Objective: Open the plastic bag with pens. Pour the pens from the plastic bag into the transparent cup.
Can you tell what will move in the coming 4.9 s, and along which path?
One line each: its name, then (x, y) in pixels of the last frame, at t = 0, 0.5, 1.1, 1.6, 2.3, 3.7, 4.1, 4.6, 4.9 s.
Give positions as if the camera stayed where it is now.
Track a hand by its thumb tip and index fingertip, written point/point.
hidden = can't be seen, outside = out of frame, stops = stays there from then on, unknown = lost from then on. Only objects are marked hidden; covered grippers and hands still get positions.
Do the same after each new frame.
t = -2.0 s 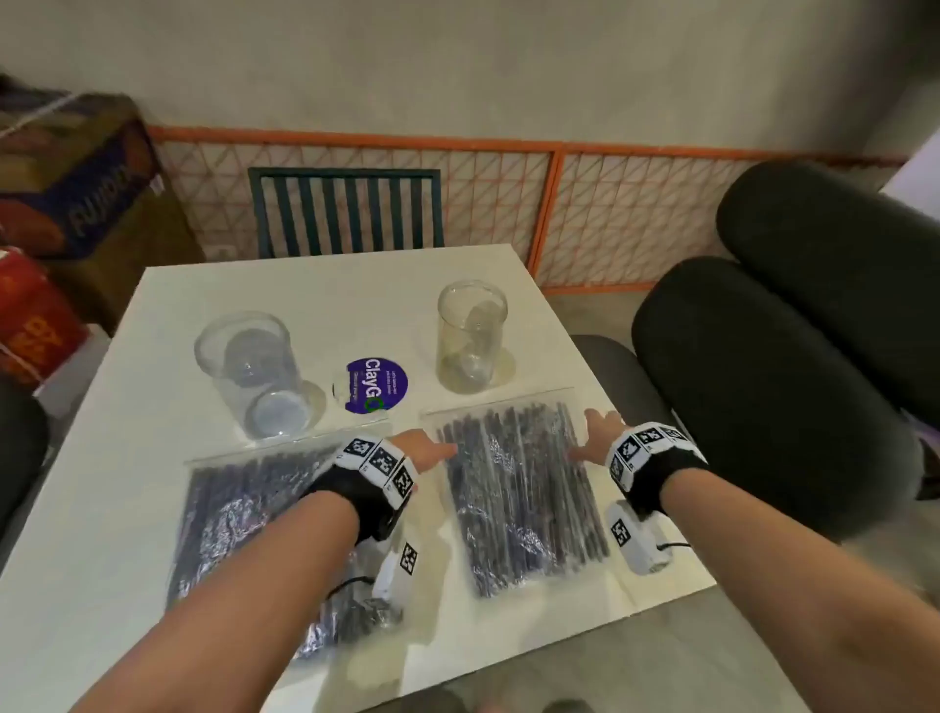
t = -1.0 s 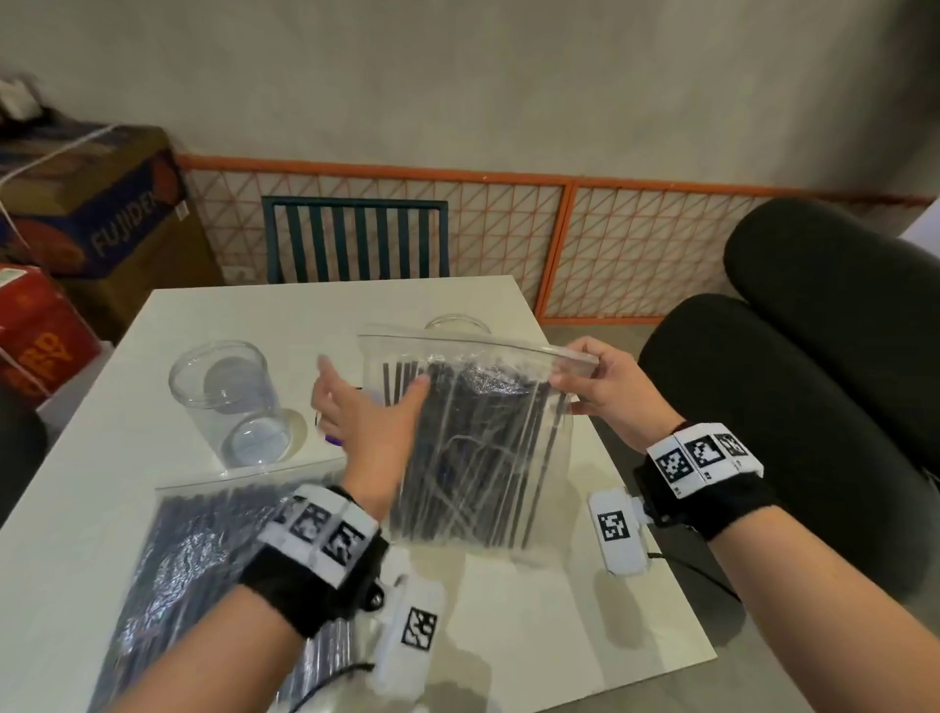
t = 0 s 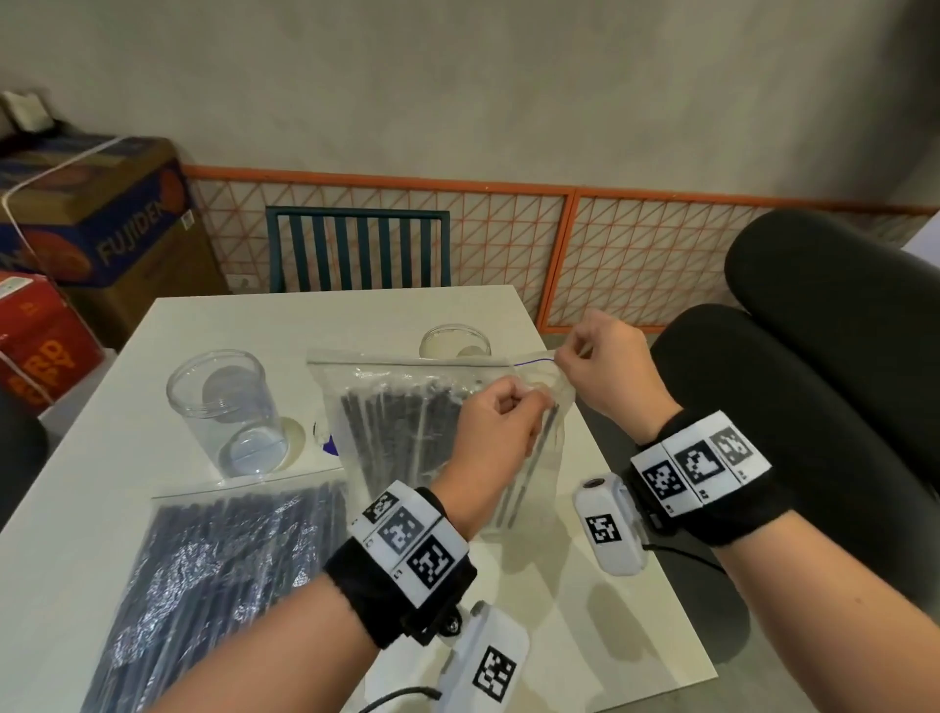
clear zip plastic bag: (438, 441) (475, 462) (459, 454) (459, 445) (453, 446) (472, 471) (479, 441) (470, 451) (454, 437)
bunch of wrapped black pens: (433, 441) (478, 462) (462, 457) (457, 456) (455, 468) (472, 474) (480, 453) (468, 446) (457, 427)
left hand: (540, 392)/(536, 411) (482, 373)/(491, 386) (445, 373)/(457, 385) (414, 368)/(428, 377) (405, 394)/(384, 383) (510, 404)/(494, 380) (437, 371)/(448, 401) (427, 371)/(372, 362) (433, 435)/(440, 451)
right hand: (558, 340)/(563, 358) (531, 357)/(520, 365) (500, 343)/(491, 356) (464, 347)/(457, 359) (466, 339)/(459, 351) (520, 360)/(519, 391) (520, 389)/(526, 408) (541, 393)/(510, 387) (518, 409)/(502, 401)

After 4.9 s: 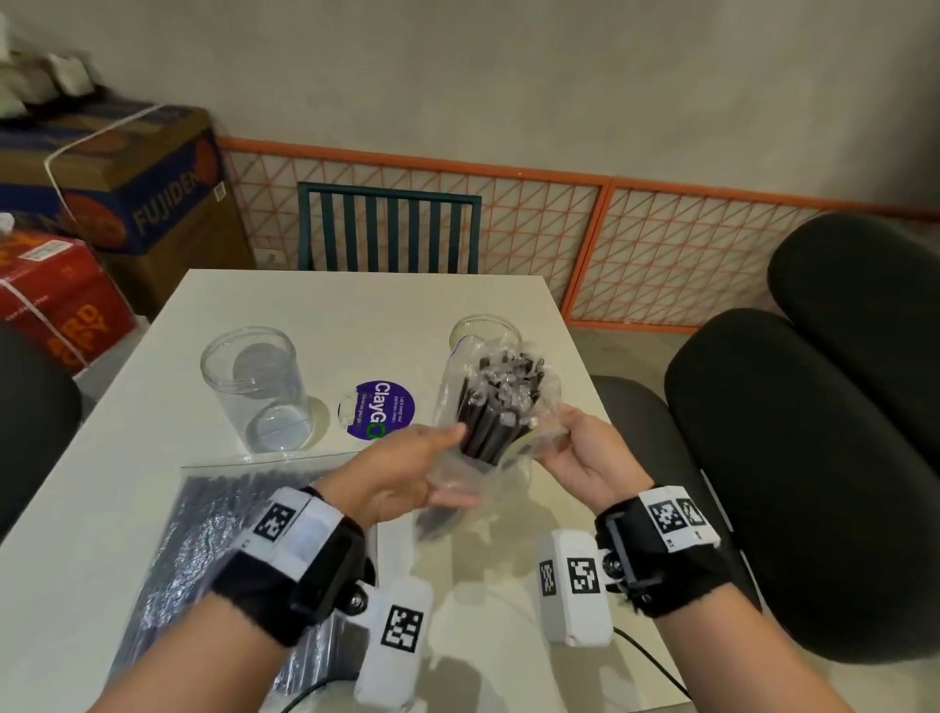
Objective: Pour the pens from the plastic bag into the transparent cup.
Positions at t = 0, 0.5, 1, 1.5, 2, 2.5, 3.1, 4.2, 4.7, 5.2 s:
clear zip plastic bag: (488, 434) (492, 431) (500, 452) (483, 437) (492, 446) (494, 465) (521, 438) (507, 205) (503, 248) (500, 283)
bunch of wrapped black pens: (492, 423) (494, 416) (507, 438) (480, 427) (491, 447) (498, 444) (539, 437) (493, 200) (491, 243) (490, 276)
left hand: (465, 429)/(470, 445) (466, 408)/(489, 420) (448, 405)/(462, 432) (431, 481)/(447, 466) (466, 428)/(479, 435) (439, 473)/(445, 466) (458, 421)/(482, 420) (493, 256)/(458, 198) unknown
right hand: (551, 408)/(536, 399) (548, 393)/(534, 390) (561, 411)/(562, 425) (540, 391)/(528, 441) (526, 412)/(517, 440) (545, 482)/(526, 468) (570, 395)/(549, 404) (543, 272)/(532, 270) unknown

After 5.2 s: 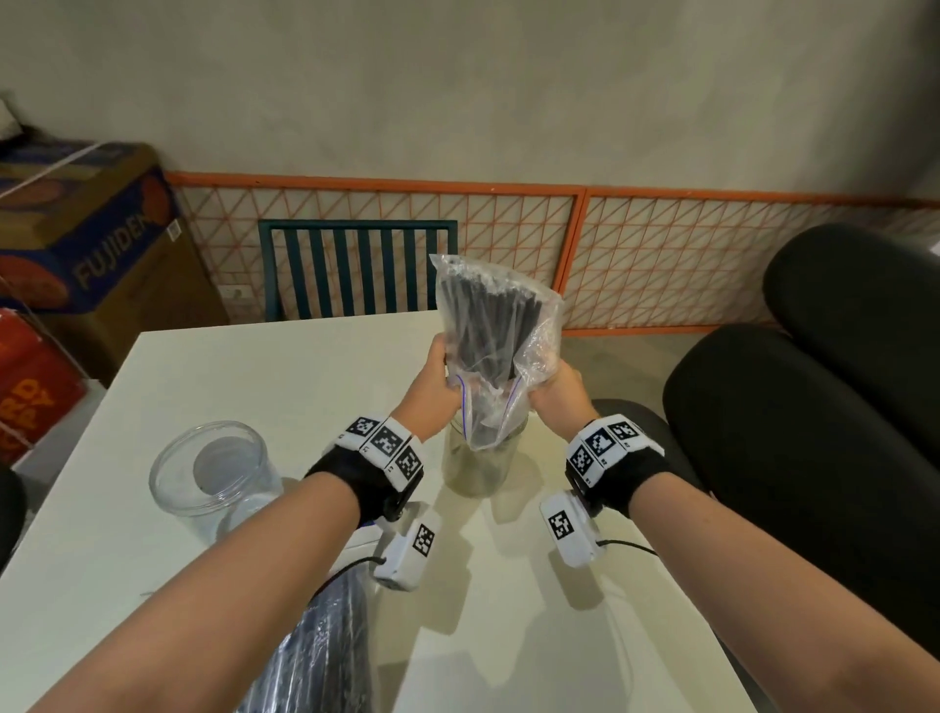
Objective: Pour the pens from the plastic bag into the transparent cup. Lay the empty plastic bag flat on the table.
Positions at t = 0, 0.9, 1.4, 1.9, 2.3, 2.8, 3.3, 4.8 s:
clear zip plastic bag: (495, 345) (498, 297) (501, 229) hidden (603, 632) outside outside outside
bunch of wrapped black pens: (488, 353) (485, 415) stops
left hand: (479, 380)/(465, 337) (484, 295)/(446, 242) (441, 201)/(456, 208) (490, 313)/(503, 348) (534, 574)/(529, 506) (502, 549)/(497, 522) (528, 551)/(524, 505) (475, 596)/(456, 532)
right hand: (530, 381)/(524, 362) (539, 349)/(549, 278) (598, 293)/(610, 278) (750, 399)/(672, 294) (639, 428)/(611, 386) (524, 435)/(529, 438) (509, 468)/(505, 424) (589, 613)/(588, 584)

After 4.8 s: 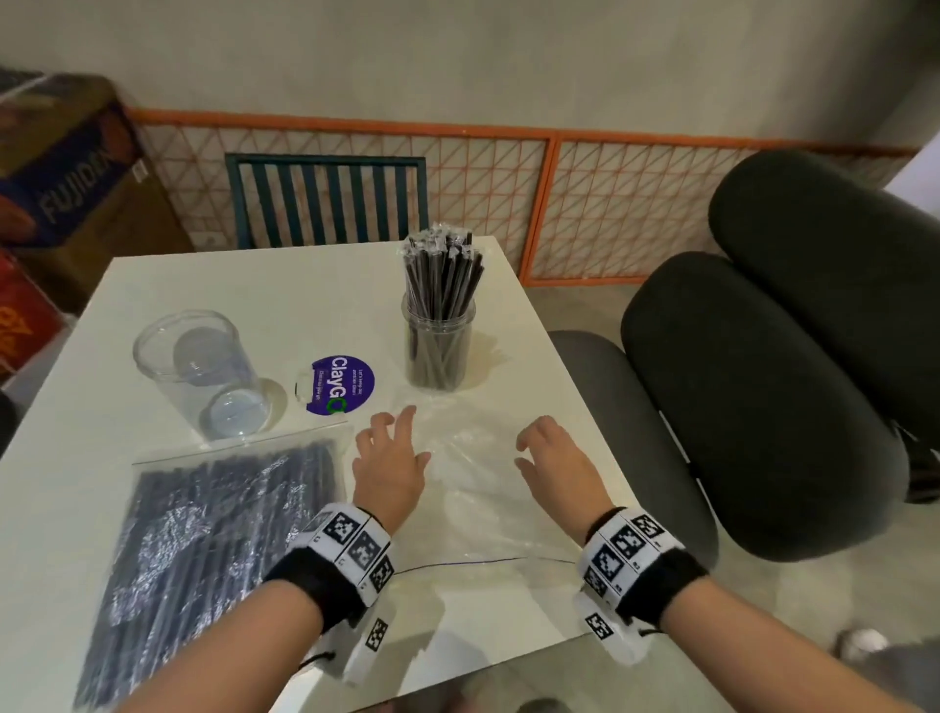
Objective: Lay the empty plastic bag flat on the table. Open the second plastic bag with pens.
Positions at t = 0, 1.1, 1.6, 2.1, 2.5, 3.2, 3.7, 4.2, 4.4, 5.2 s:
clear zip plastic bag: (477, 492) (388, 578) stops
clear zip plastic bag: (217, 551) (245, 555) (113, 497) outside (29, 507) (40, 526) (33, 516) (70, 510) (81, 503) (108, 498)
bunch of wrapped black pens: (217, 554) (246, 558) (113, 500) outside (29, 513) (40, 530) (33, 522) (75, 512) (87, 507) (110, 510)
left hand: (425, 449)/(409, 402) (201, 523)/(106, 536) (118, 459)/(20, 432) (213, 383)/(219, 420) (221, 386)/(230, 396) (225, 389)/(219, 414) (214, 392)/(219, 414) (144, 379)/(166, 405) (172, 400)/(188, 417) (95, 398)/(101, 414)
right hand: (518, 457)/(520, 438) (296, 494)/(357, 428) (244, 449)/(256, 431) (260, 454)/(228, 455) (235, 395)/(232, 368) (243, 397)/(239, 401) (227, 384)/(244, 410) (210, 369)/(225, 381) (185, 374)/(199, 389) (187, 343)/(186, 363)

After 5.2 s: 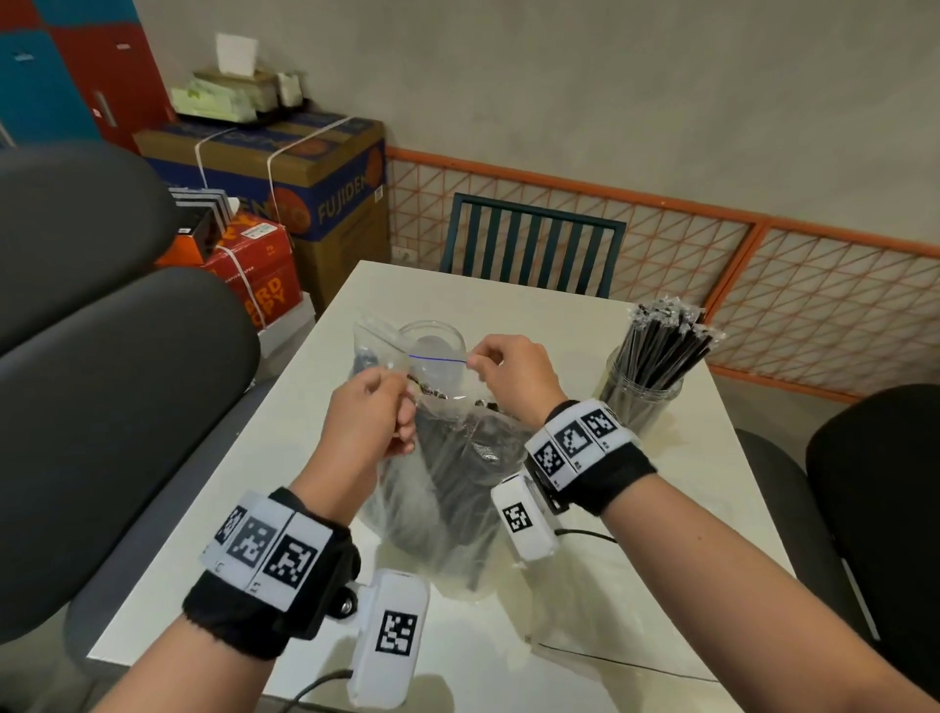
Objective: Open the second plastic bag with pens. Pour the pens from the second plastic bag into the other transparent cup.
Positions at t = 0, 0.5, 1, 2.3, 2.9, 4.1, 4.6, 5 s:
clear zip plastic bag: (441, 468) (430, 464) (423, 469) (449, 456) (428, 441) (435, 442) (449, 458) (452, 451)
bunch of wrapped black pens: (441, 478) (430, 474) (427, 491) (456, 460) (435, 429) (436, 432) (451, 446) (452, 430)
left hand: (404, 379)/(413, 394) (365, 368)/(371, 384) (379, 380)/(377, 396) (408, 378)/(404, 407) (390, 462)/(393, 445) (401, 386)/(393, 425) (403, 416)/(406, 441) (401, 453)/(410, 457)
right hand: (464, 353)/(461, 369) (443, 351)/(442, 371) (445, 341)/(437, 357) (504, 383)/(503, 415) (485, 427)/(487, 405) (489, 404)/(480, 410) (492, 425)/(484, 450) (491, 436)/(482, 421)

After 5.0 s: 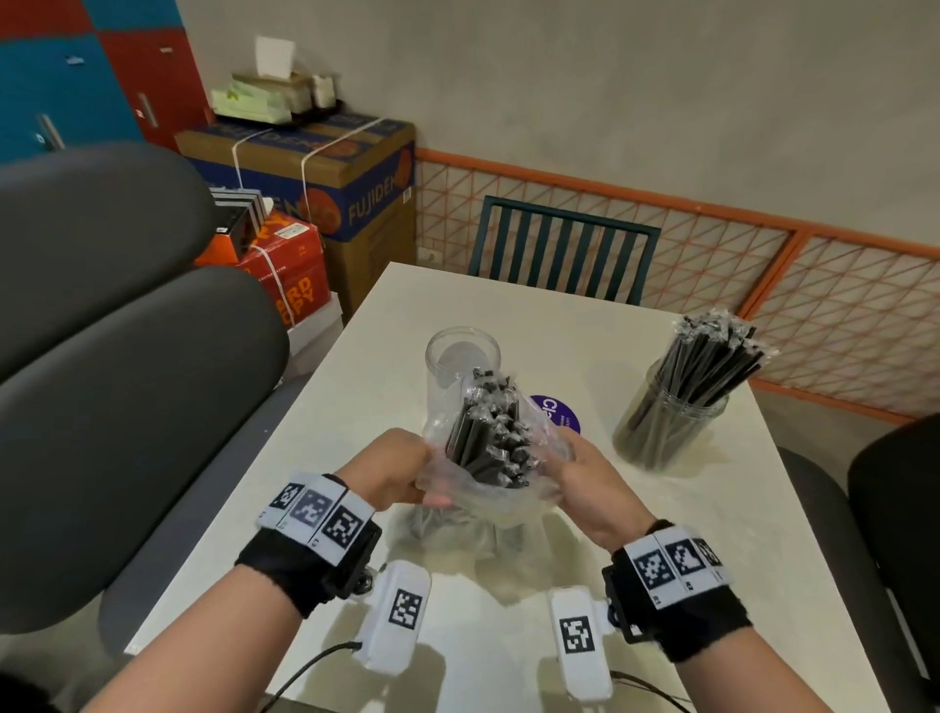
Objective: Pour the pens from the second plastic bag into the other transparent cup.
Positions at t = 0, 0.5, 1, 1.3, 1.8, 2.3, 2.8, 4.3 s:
clear zip plastic bag: (489, 463) (491, 496) (532, 487) (547, 333) (523, 262) (482, 210) (490, 247) (489, 293)
bunch of wrapped black pens: (489, 441) (495, 470) (519, 547) (556, 391) (523, 303) (469, 216) (473, 250) (454, 352)
left hand: (437, 463)/(445, 467) (462, 439)/(467, 466) (524, 482)/(572, 523) (553, 404)/(567, 396) (513, 307)/(537, 320) (474, 273)/(456, 237) (475, 298)/(454, 269) (482, 293)/(464, 237)
right hand: (531, 449)/(520, 433) (526, 447)/(507, 455) (538, 439)/(536, 482) (575, 401)/(605, 357) (541, 356)/(529, 322) (483, 274)/(512, 239) (477, 301)/(502, 275) (493, 315)/(539, 257)

